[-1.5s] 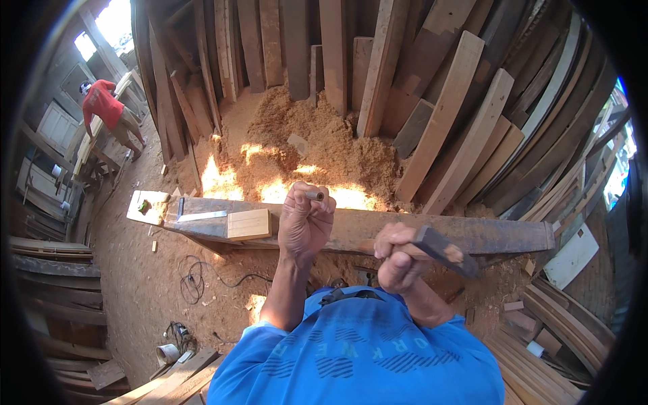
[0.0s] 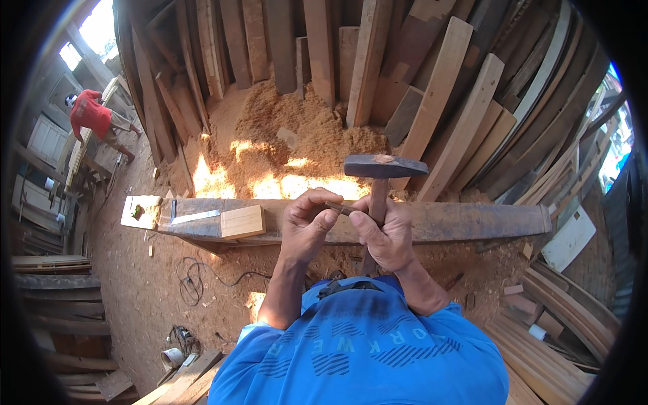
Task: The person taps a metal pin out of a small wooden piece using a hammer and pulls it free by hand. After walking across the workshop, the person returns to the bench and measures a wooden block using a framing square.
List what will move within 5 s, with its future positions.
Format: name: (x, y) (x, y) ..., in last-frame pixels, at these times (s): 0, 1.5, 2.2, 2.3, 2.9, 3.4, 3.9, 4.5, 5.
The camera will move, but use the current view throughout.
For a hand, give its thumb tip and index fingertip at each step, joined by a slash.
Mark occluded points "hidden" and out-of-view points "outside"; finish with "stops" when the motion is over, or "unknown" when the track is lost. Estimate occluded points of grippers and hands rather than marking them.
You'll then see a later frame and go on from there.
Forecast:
hammer with wooden handle: (381, 187) (354, 201) (382, 190) (376, 193) (387, 245) (382, 203) (376, 200) (374, 197) (346, 213)
small wooden piece with metal pin: (339, 209) (328, 198) (340, 207) (341, 209) (304, 189) (315, 209) (335, 217) (338, 215) (298, 189)
left hand: (332, 212)/(336, 198) (313, 192)/(320, 188) (328, 212)/(329, 195) (331, 212)/(332, 198) (279, 186)/(293, 183) (295, 200)/(305, 196) (330, 221)/(333, 205) (329, 218)/(331, 205) (277, 191)/(290, 187)
right hand: (355, 216)/(355, 214) (355, 222)/(351, 205) (356, 214)/(355, 215) (353, 216)/(352, 216) (356, 239)/(352, 224) (360, 221)/(355, 219) (352, 222)/(352, 229) (350, 220)/(349, 226) (345, 225)/(344, 222)

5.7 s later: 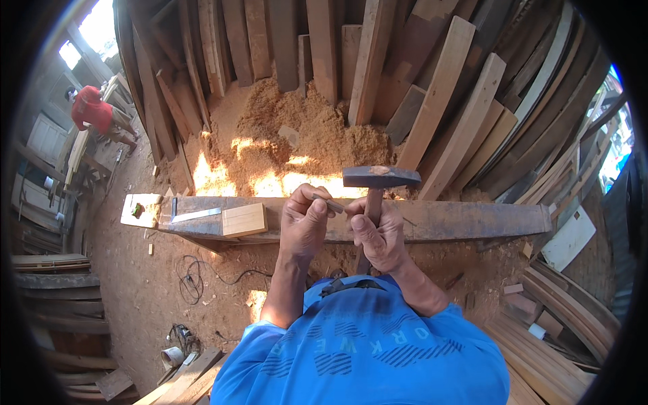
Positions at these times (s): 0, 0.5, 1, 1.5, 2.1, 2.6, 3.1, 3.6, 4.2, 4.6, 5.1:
hammer with wooden handle: (376, 195) (378, 189) (366, 191) (366, 209) (362, 192) (367, 215) (357, 206) (363, 221) stops
small wooden piece with metal pin: (334, 207) (343, 203) (336, 206) (301, 187) (336, 207) (301, 193) (318, 224) (322, 262) (326, 245) (336, 261) (339, 281)
left hand: (318, 203)/(323, 198) (331, 214)/(336, 191) (340, 215)/(339, 199) (297, 192)/(299, 179) (323, 206)/(329, 196) (288, 188)/(299, 182) (305, 220)/(311, 217) (312, 248)/(315, 247) (319, 239)/(320, 240) (330, 251)/(332, 251) (329, 273)/(333, 269)
right hand: (352, 218)/(350, 216) (360, 205)/(355, 216) (353, 206)/(344, 217) (355, 220)/(351, 218) (346, 211)/(341, 205) (353, 224)/(351, 209) (358, 214)/(360, 208) (369, 230)/(367, 219) (365, 248)/(367, 245) (365, 265)/(365, 263) (387, 261)/(387, 259)

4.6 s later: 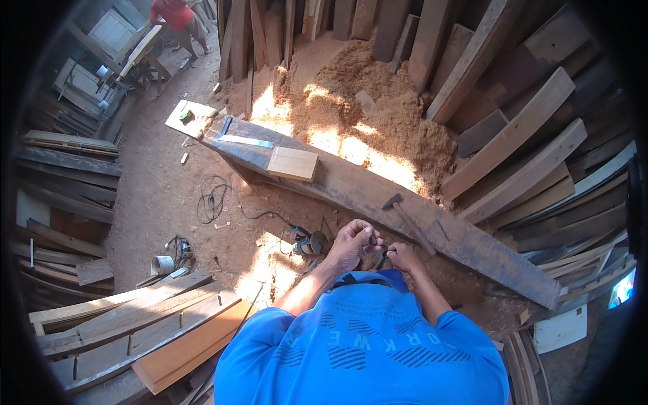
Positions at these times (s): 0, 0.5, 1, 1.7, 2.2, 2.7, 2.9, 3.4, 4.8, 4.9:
small wooden piece with metal pin: (372, 239) (365, 260) (316, 247) (299, 237) hidden hidden hidden hidden hidden hidden
metal framing square: (240, 140) (240, 140) (240, 140) (240, 140) (235, 137) (250, 123) (268, 100) (329, 106) (314, 122) (313, 121)
left hand: (371, 228)/(372, 229) (360, 248)/(365, 246) (316, 237)/(318, 232) (296, 234)/(301, 230) (309, 218)/(308, 217) (323, 200)/(298, 201) (324, 188)/(290, 189) (301, 182)/(285, 174) (305, 178)/(299, 170) (305, 178)/(299, 170)
right hand: (390, 255)/(390, 253) (410, 261)/(410, 259) (391, 227)/(395, 222) (321, 155)/(325, 145) (262, 150)/(263, 125) (282, 124)/(285, 127) (300, 117)/(302, 124) (316, 142)/(314, 143) (307, 161)/(313, 162) (307, 161)/(313, 162)

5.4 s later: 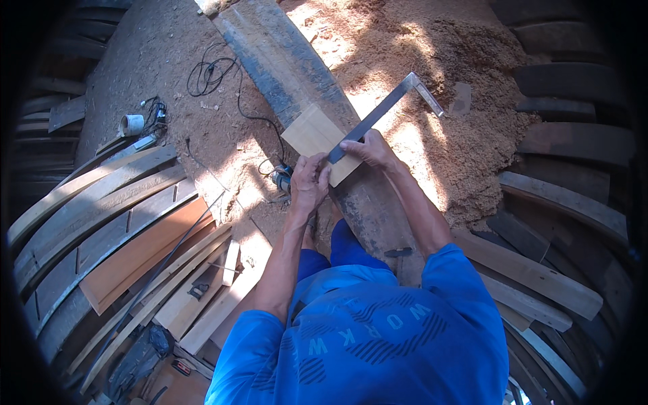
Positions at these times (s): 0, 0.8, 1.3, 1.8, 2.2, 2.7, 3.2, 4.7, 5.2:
small wooden piece with metal pin: hidden hidden hidden hidden (310, 190) (302, 192) (269, 196) (372, 215) hidden
metal framing square: (388, 102) (386, 102) (385, 100) (391, 66) (301, 64) (291, 72) stops
left hand: (327, 169)/(325, 155) (327, 168)/(325, 154) (327, 168)/(324, 154) (326, 169)/(323, 154) (302, 178)/(300, 164) (290, 180)/(294, 172) (267, 194)/(268, 189) unknown
right hand: (342, 147)/(346, 145) (342, 145)/(346, 144) (342, 145)/(346, 144) (351, 123)/(354, 123) (336, 99)/(330, 84) (337, 109)/(338, 97) (275, 205)/(277, 193) (368, 219)/(373, 213) (361, 222)/(368, 217)

